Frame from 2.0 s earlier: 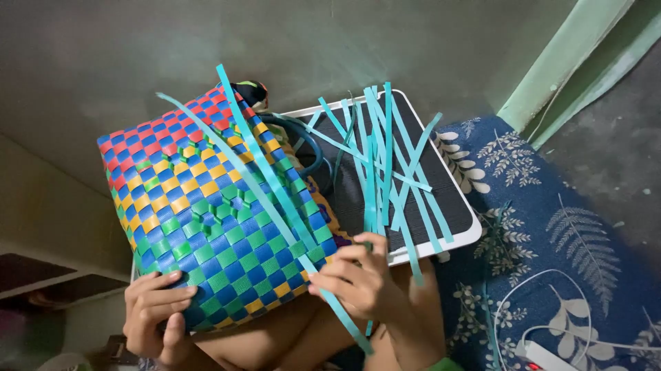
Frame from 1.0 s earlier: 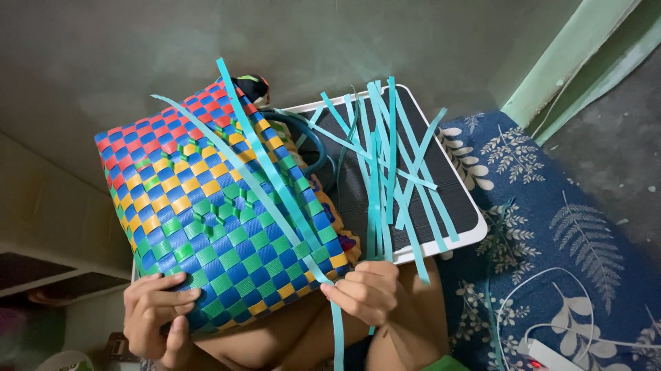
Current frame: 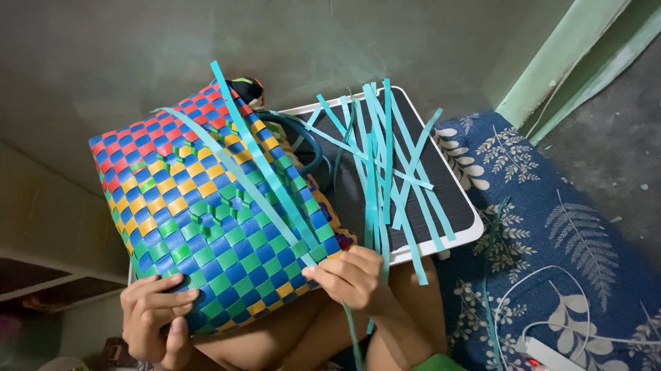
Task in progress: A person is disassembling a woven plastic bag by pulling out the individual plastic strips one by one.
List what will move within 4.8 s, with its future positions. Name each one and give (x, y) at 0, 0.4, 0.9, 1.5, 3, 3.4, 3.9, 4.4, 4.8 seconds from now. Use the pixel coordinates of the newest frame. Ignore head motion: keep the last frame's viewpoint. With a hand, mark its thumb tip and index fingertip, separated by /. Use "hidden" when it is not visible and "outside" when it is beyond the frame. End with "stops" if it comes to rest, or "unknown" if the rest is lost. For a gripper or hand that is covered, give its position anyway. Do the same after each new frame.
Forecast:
light blue plastic strip: (274, 214) (269, 210) (265, 191) (264, 184) (268, 169) (259, 165) (251, 169) (246, 167) (252, 161)
right hand: (309, 266)/(309, 269) (325, 277)/(320, 276) (313, 274)/(305, 272) (306, 273)/(303, 268) (307, 280)/(301, 276) (309, 269)/(303, 258) (316, 272)/(313, 270) (309, 269)/(301, 270) (306, 266)/(302, 267)

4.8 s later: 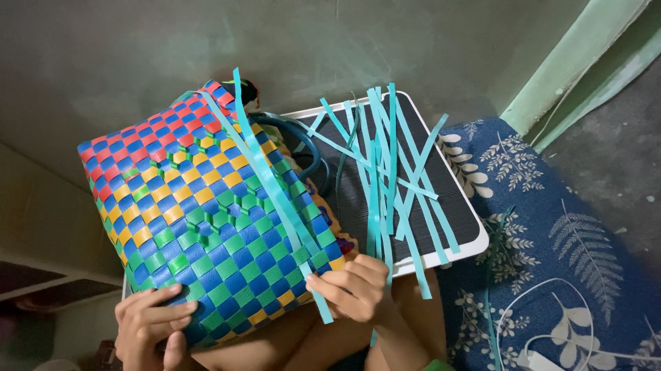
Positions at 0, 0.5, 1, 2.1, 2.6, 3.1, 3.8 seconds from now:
right hand: (310, 277)/(306, 278) (308, 274)/(302, 274) (315, 282)/(309, 287) (311, 285)/(309, 286) (300, 262)/(308, 261) (390, 215)/(395, 214) (405, 213)/(410, 207)

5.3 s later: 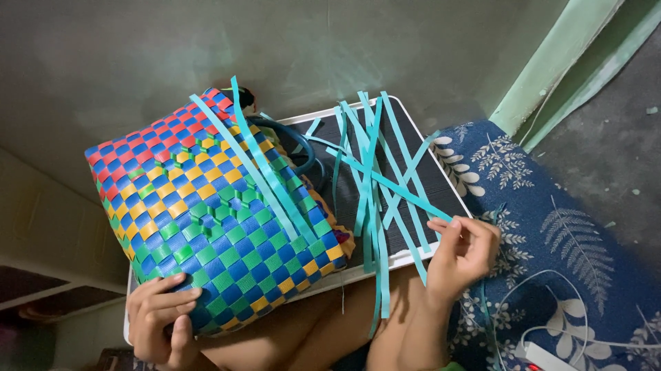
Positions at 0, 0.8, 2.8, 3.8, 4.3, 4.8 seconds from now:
turquoise plastic strip: (393, 187) (414, 230) (276, 319) hidden hidden outside
left hand: (183, 318)/(190, 310) (183, 317)/(190, 311) (273, 313)/(279, 306) outside (194, 322)/(192, 343) outside
right hand: (453, 219)/(456, 217) (467, 306)/(470, 297) unknown

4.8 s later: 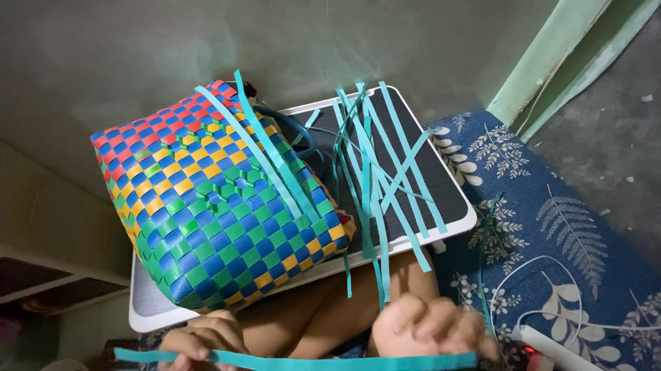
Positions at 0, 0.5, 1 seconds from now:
turquoise plastic strip: (294, 364) (314, 344) (359, 353)
left hand: (185, 356)/(205, 351) (297, 323)/(299, 305) (301, 320)/(283, 303)

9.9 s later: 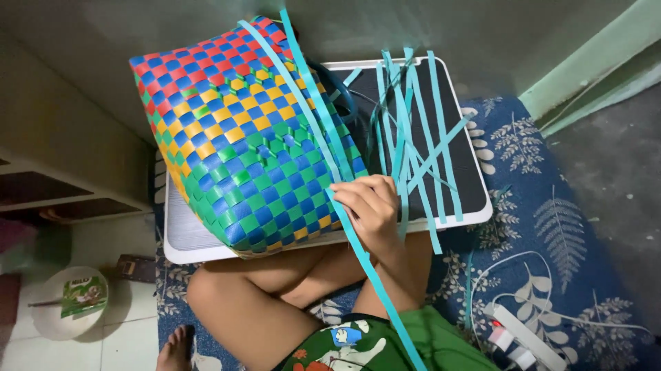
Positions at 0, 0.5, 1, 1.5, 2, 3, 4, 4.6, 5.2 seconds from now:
multicolored woven plastic bag: (246, 139) (246, 139) (246, 139) (250, 149) (257, 139) stops
turquoise plastic strip: (377, 283) (359, 269) (384, 284) (383, 283) (404, 275) (409, 277) (378, 269) (376, 264) (379, 256)
left hand: (186, 333)/(183, 326) (195, 316)/(192, 310) (278, 254)/(284, 245) (263, 229)/(251, 208) (254, 225)/(248, 205) (250, 224)/(248, 207) (248, 225)/(249, 212) (245, 222)/(245, 214) (242, 220)/(243, 215)
right hand: (337, 194)/(334, 195) (337, 213)/(339, 206) (339, 220)/(338, 219) (331, 216)/(330, 215) (352, 230)/(349, 227) (363, 235)/(349, 239) (340, 219)/(337, 219) (347, 219)/(340, 215) (348, 216)/(344, 212)

